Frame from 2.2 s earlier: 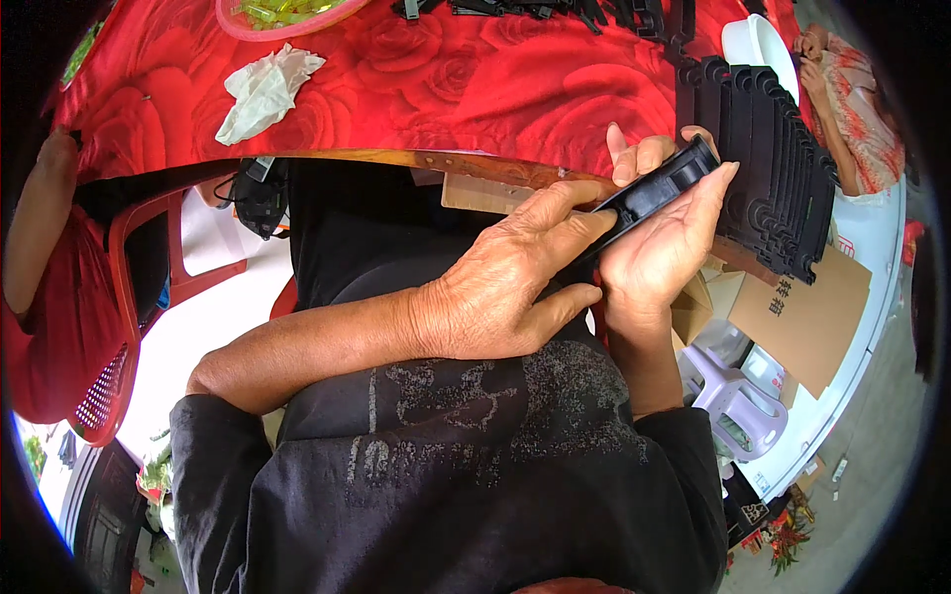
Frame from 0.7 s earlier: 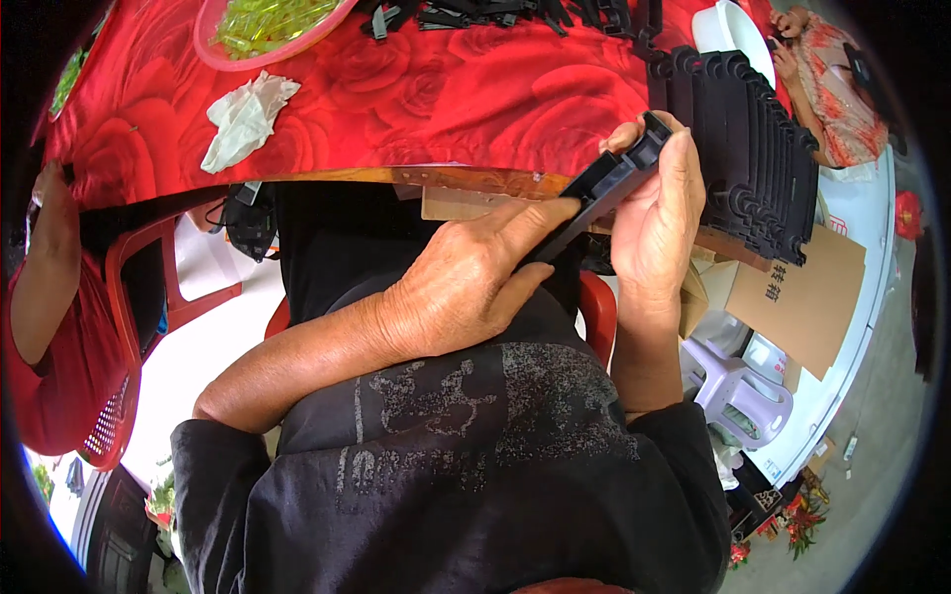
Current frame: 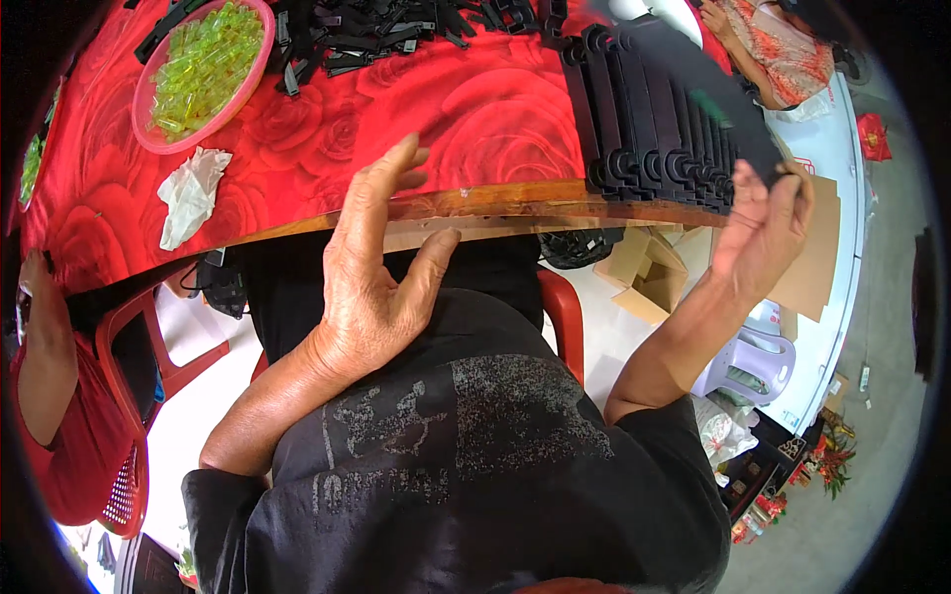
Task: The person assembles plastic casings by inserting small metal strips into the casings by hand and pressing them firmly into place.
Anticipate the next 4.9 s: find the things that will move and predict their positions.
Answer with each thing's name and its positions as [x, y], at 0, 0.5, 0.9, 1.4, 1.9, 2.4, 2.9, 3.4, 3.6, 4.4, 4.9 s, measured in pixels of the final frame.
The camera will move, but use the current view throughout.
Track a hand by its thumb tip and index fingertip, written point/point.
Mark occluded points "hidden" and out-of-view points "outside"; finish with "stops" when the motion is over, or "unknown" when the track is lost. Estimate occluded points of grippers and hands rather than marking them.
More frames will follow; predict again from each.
black plastic casing: [710, 98] [752, 128] [752, 143] [744, 140] stops
black plastic casing: hidden hidden hidden [558, 16] outside [547, 7] [497, 79] [463, 122] [461, 119] [451, 136] [449, 137]
left hand: [440, 237]/[411, 140] [455, 253]/[460, 195] [453, 253]/[465, 215] [459, 259]/[467, 234] [460, 272]/[462, 253] [464, 272]/[464, 255] [459, 257]/[461, 215] [446, 240]/[446, 175] [455, 244]/[461, 192] [220, 66]/[221, 60] [257, 49]/[246, 56]
right hand: [788, 180]/[783, 164] [781, 198]/[777, 190] [771, 209]/[769, 201] [780, 216]/[787, 222] [540, 32]/[551, 22] [529, 60]/[538, 47] [522, 128]/[527, 117] [472, 182]/[474, 143] [482, 168]/[463, 155] [456, 182]/[456, 158] [453, 179]/[452, 147]

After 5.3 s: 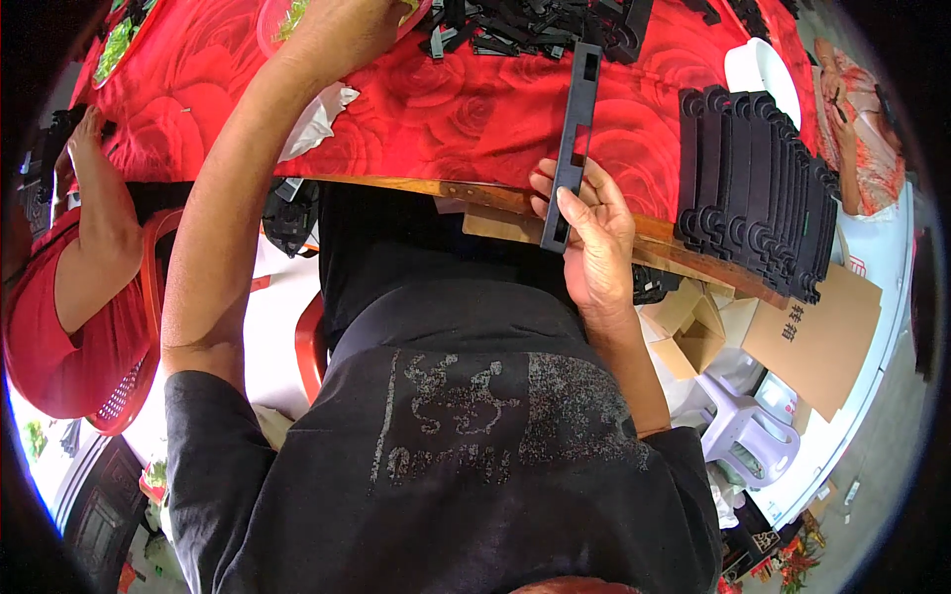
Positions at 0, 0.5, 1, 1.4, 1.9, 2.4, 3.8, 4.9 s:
black plastic casing: [572, 146] [577, 125] [566, 137] [567, 140] [551, 147] [551, 152] [575, 159] [580, 168]
small yellow-green vial: hidden [481, 92] [514, 140] [517, 143] [531, 144] hidden hidden hidden
left hand: [407, 15]/[410, 6] [480, 75]/[488, 60] [510, 126]/[519, 109] [513, 135]/[516, 115] [522, 135]/[519, 115] [546, 151]/[545, 130] [559, 164]/[570, 129] [560, 178]/[579, 144]
right hand: [562, 190]/[570, 155] [575, 181]/[607, 140] [570, 190]/[587, 160] [576, 175]/[570, 146] [546, 188]/[555, 140] [532, 202]/[555, 141] [546, 203]/[569, 145] [563, 206]/[574, 155]

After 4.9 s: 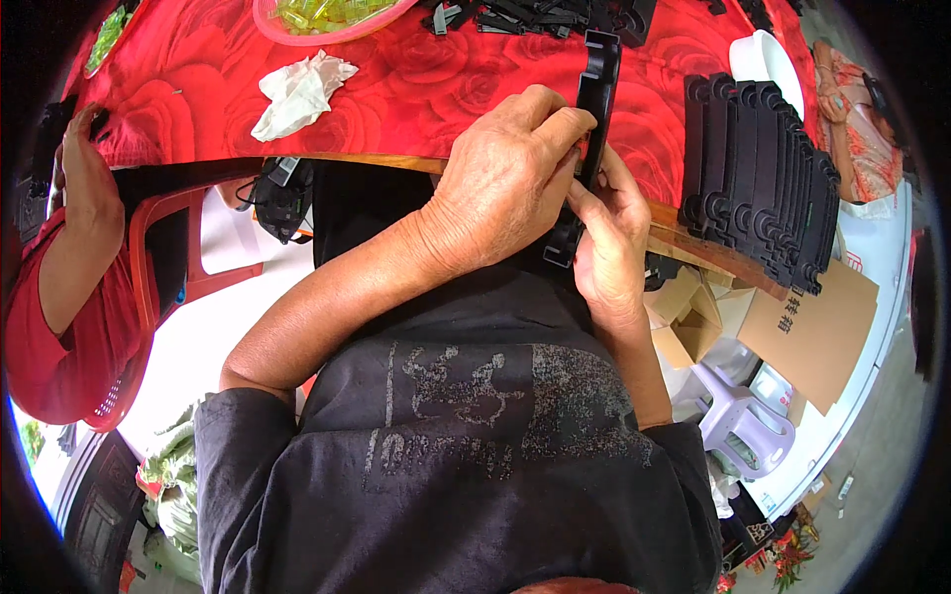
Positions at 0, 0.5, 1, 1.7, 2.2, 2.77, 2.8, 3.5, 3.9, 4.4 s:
black plastic casing: [588, 147] [589, 149] [592, 146] [586, 146] [581, 136] [589, 145] [588, 145] [589, 143] [585, 150] [595, 169]
small yellow-green vial: hidden hidden hidden [583, 146] [577, 151] [580, 147] [580, 146] [583, 141] [581, 152] [586, 166]
left hand: [566, 157]/[587, 122] [564, 160]/[582, 130] [559, 165]/[573, 143] [544, 161]/[545, 133] [609, 347]/[613, 333] [560, 161]/[588, 120] [561, 160]/[589, 119] [562, 159]/[562, 121] [564, 175]/[572, 142] [557, 193]/[571, 151]
right hand: [569, 186]/[579, 135] [572, 188]/[582, 134] [575, 181]/[587, 130] [576, 180]/[587, 131] [569, 180]/[575, 138] [574, 181]/[584, 134] [574, 182]/[585, 135] [584, 174]/[587, 134] [599, 171]/[584, 146] [623, 154]/[609, 161]

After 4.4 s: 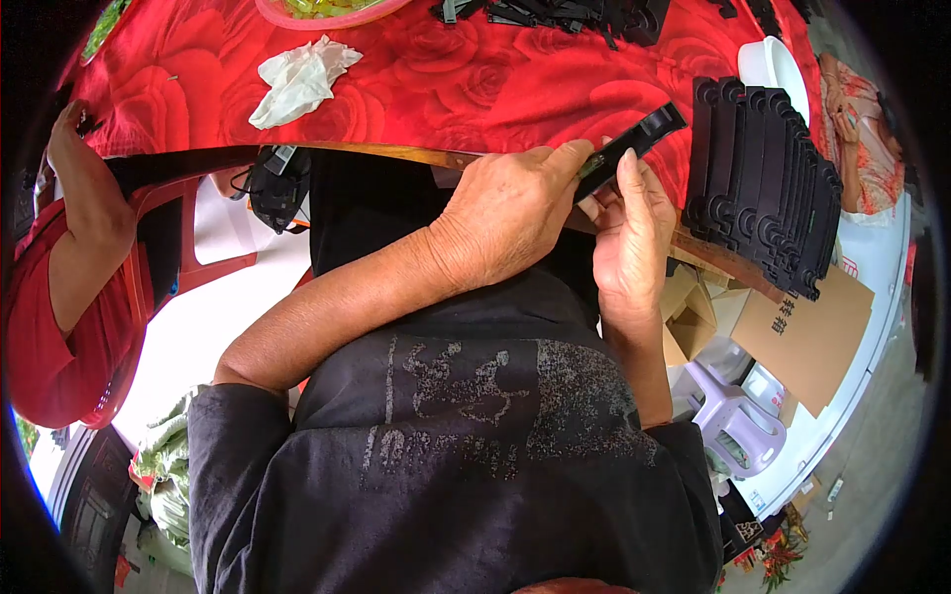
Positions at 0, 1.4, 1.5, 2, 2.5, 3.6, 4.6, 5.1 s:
small yellow-green vial: [593, 163] hidden hidden [602, 161] [597, 165] [611, 158] [587, 159] [593, 165]
left hand: [563, 189]/[578, 147] [553, 223]/[591, 165] [556, 220]/[594, 162] [560, 226]/[590, 170] [559, 224]/[583, 179] [588, 221]/[592, 167] [562, 177]/[557, 165] [566, 184]/[563, 168]
right hand: [631, 153]/[616, 159] [634, 164]/[608, 164] [637, 159]/[607, 163] [646, 157]/[616, 150] [641, 156]/[616, 154] [654, 151]/[634, 153] [622, 154]/[607, 164] [633, 152]/[618, 164]

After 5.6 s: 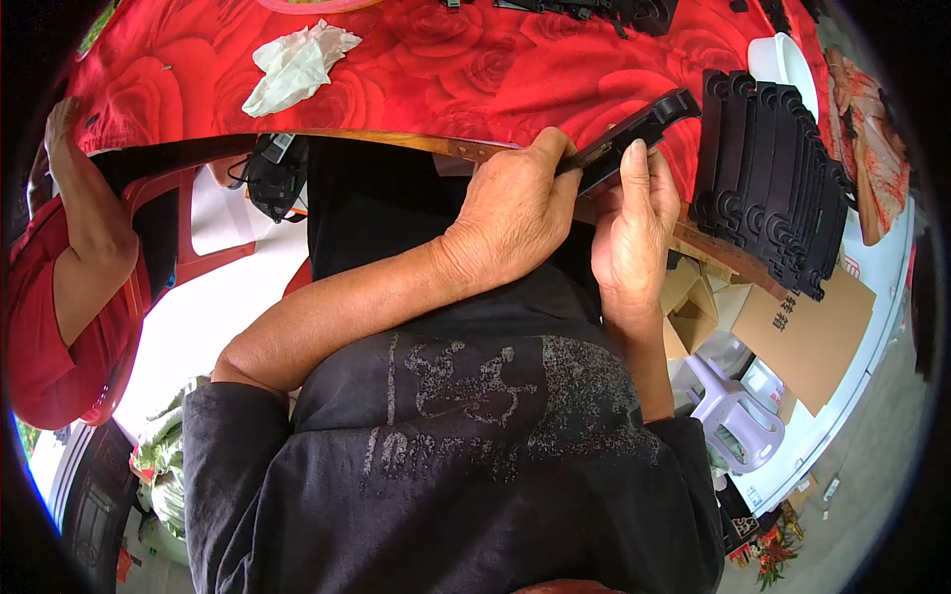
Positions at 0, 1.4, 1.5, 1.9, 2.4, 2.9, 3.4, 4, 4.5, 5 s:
black plastic casing: [603, 156] [614, 157] [613, 157] [612, 156] [616, 158] stops
small yellow-green vial: [596, 154] hidden hidden hidden hidden [615, 152] stops
left hand: [562, 175]/[560, 163] [575, 211]/[613, 160] [574, 209]/[611, 156] [566, 207]/[609, 154] [570, 208]/[612, 153] [571, 211]/[599, 165] [570, 212]/[594, 173] [567, 221]/[586, 185] [573, 223]/[604, 179] [572, 227]/[606, 175]
right hand: [637, 140]/[622, 157] [662, 148]/[635, 145] [656, 146]/[630, 146] [652, 145]/[627, 148] [655, 151]/[620, 143] [662, 146]/[628, 138] [665, 143]/[629, 139] [671, 146]/[634, 140] [675, 145]/[639, 142] [671, 149]/[630, 141]

